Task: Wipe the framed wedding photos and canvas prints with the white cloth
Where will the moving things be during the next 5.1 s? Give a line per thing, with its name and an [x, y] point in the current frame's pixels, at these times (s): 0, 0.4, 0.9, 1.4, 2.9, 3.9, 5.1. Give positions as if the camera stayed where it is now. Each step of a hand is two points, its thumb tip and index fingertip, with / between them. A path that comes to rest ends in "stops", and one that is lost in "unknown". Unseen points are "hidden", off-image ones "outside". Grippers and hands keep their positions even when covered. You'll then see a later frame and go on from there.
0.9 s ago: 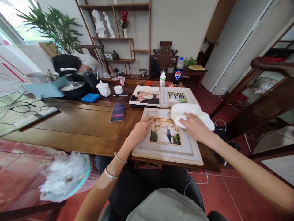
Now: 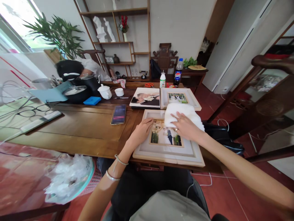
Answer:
white cloth: [183, 115] [184, 145] [179, 114] [178, 138] [166, 139] [187, 114] [158, 112]
right hand: [177, 128]/[171, 123] [175, 165]/[166, 156] [171, 126]/[167, 123] [170, 162]/[161, 155] [152, 155]/[148, 150] [183, 124]/[176, 119] [157, 119]/[149, 116]

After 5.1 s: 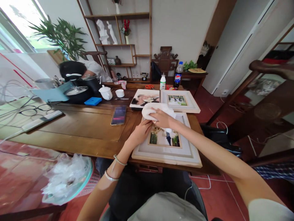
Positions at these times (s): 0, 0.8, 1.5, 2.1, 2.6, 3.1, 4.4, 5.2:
white cloth: [158, 113] [191, 138] [184, 113] [179, 137] [181, 128] [176, 129] [172, 125] [196, 135]
right hand: [157, 121]/[149, 118] [192, 150]/[185, 154] [180, 124]/[173, 119] [176, 153]/[164, 146] [172, 141]/[164, 136] [172, 145]/[162, 137] [164, 137]/[158, 134] [195, 150]/[186, 150]

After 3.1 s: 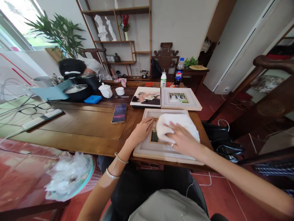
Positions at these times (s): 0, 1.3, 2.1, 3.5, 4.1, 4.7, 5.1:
white cloth: [177, 127] [174, 123] [198, 133] [163, 112] [190, 114] [193, 119] [183, 111]
right hand: [174, 142]/[164, 135] [166, 135]/[159, 132] [197, 148]/[188, 147] [160, 118]/[154, 117] [186, 122]/[179, 121] [198, 121]/[191, 113] [185, 121]/[173, 117]

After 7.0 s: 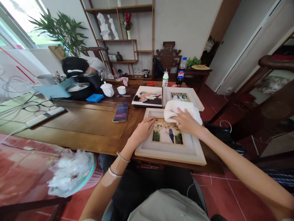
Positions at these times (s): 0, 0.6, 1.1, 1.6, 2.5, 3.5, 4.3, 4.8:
white cloth: [182, 112] [179, 136] [169, 139] [200, 135] [198, 137] [189, 111] [188, 111] [188, 144]
right hand: [180, 122]/[169, 118] [179, 153]/[163, 145] [158, 158]/[151, 152] [201, 152]/[191, 152] [193, 152]/[183, 146] [189, 119]/[179, 117] [187, 121]/[178, 113] [185, 163]/[169, 158]

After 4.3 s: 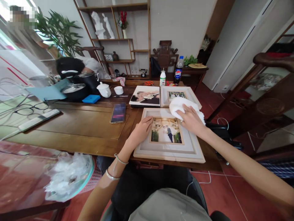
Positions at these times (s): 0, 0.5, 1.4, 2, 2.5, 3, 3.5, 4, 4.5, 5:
white cloth: [186, 110] [187, 143] [176, 146] [178, 105] [180, 146] [185, 113] [189, 139] [180, 111] [182, 146] [178, 112]
right hand: [185, 120]/[175, 112] [184, 163]/[168, 158] [175, 167]/[159, 162] [182, 117]/[170, 114] [188, 162]/[168, 160] [192, 122]/[178, 118] [191, 157]/[173, 152] [177, 122]/[169, 116] [179, 168]/[165, 160] [173, 123]/[165, 118]

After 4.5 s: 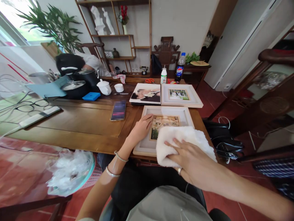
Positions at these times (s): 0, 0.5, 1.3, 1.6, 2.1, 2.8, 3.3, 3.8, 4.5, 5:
white cloth: [183, 144] [180, 110] [169, 140] [201, 142] [196, 112] [194, 122] [187, 115] [174, 113] [196, 100] [170, 117]
right hand: [180, 166]/[165, 159] [174, 121]/[165, 116] [157, 160]/[153, 153] [193, 157]/[184, 156] [188, 120]/[183, 119] [185, 132]/[180, 128] [178, 121]/[172, 119] [163, 114]/[161, 116] [199, 107]/[186, 103] [166, 129]/[158, 125]

